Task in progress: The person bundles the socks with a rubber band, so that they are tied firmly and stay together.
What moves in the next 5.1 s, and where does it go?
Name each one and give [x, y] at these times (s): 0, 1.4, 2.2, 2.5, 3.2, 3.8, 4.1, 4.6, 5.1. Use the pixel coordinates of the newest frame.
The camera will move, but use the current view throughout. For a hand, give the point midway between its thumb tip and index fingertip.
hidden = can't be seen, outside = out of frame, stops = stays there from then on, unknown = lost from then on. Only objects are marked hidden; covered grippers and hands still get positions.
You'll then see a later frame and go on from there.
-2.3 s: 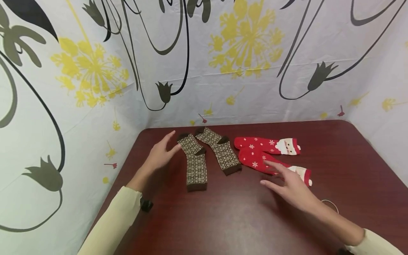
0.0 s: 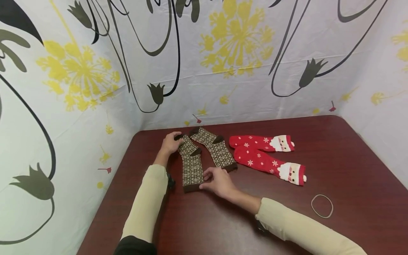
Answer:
brown patterned sock: [191, 161] [193, 161] [199, 162] [208, 162] [229, 172] [238, 185] [238, 188] stops
left hand: [185, 136] [179, 140] [178, 138] [182, 141] [195, 164] [201, 182] [202, 187] stops
right hand: [204, 181] [207, 185] [226, 183] [241, 179] [274, 174] [283, 180] [283, 183] [285, 186] [285, 186]

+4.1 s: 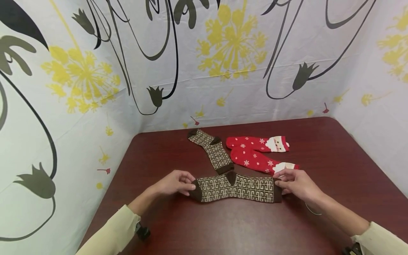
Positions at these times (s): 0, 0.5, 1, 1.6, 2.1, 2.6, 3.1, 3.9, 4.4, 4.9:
left hand: [199, 186] [199, 190] [199, 187] [198, 186] [197, 182] [193, 161] [193, 141] [193, 132] [196, 132] [199, 133]
right hand: [278, 181] [279, 184] [280, 185] [281, 183] [277, 173] [260, 166] [241, 165] [237, 162] stops

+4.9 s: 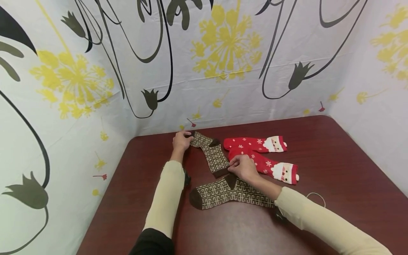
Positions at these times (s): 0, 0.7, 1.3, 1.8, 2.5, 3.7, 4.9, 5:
brown patterned sock: [212, 151] [211, 153] [210, 152] [210, 148] [223, 153] [235, 189] stops
left hand: [195, 135] [192, 134] [190, 134] [185, 134] [192, 148] [200, 190] stops
right hand: [234, 167] [235, 167] [236, 161] [241, 153] [265, 150] [280, 182] [278, 185] [277, 185]

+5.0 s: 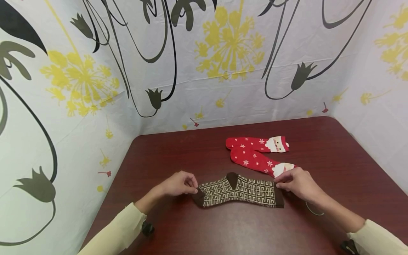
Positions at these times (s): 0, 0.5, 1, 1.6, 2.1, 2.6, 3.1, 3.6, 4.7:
brown patterned sock: [236, 196] [236, 194] [235, 187] stops
left hand: [200, 190] [201, 187] [202, 180] [201, 176] [207, 159] [222, 147] [233, 147] [238, 149] [238, 142]
right hand: [279, 185] [278, 183] [276, 176] [279, 172] [292, 160] [298, 160] [299, 163] [298, 165] [301, 155]

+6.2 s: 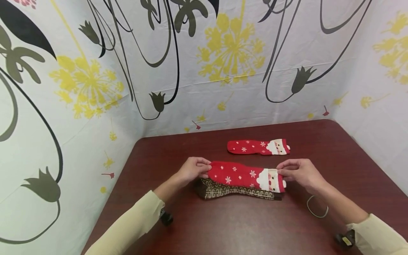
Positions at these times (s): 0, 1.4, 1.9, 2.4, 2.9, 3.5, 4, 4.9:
left hand: [216, 166] [215, 174] [215, 174] [215, 174] [215, 173] [216, 165] [218, 149] [228, 142]
right hand: [281, 171] [278, 177] [279, 177] [279, 177] [281, 174] [283, 165] [292, 151] [290, 142]

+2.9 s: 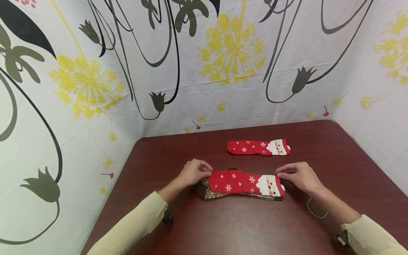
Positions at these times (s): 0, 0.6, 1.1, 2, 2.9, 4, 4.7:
red Santa sock: [259, 147] [259, 147] [259, 147] [259, 147] [259, 149] [252, 151] [249, 158]
left hand: [216, 173] [217, 165] [218, 149] [229, 142] [233, 145] [226, 146] [221, 152]
right hand: [281, 175] [283, 165] [293, 151] [290, 142] [289, 142] [285, 145] [285, 150]

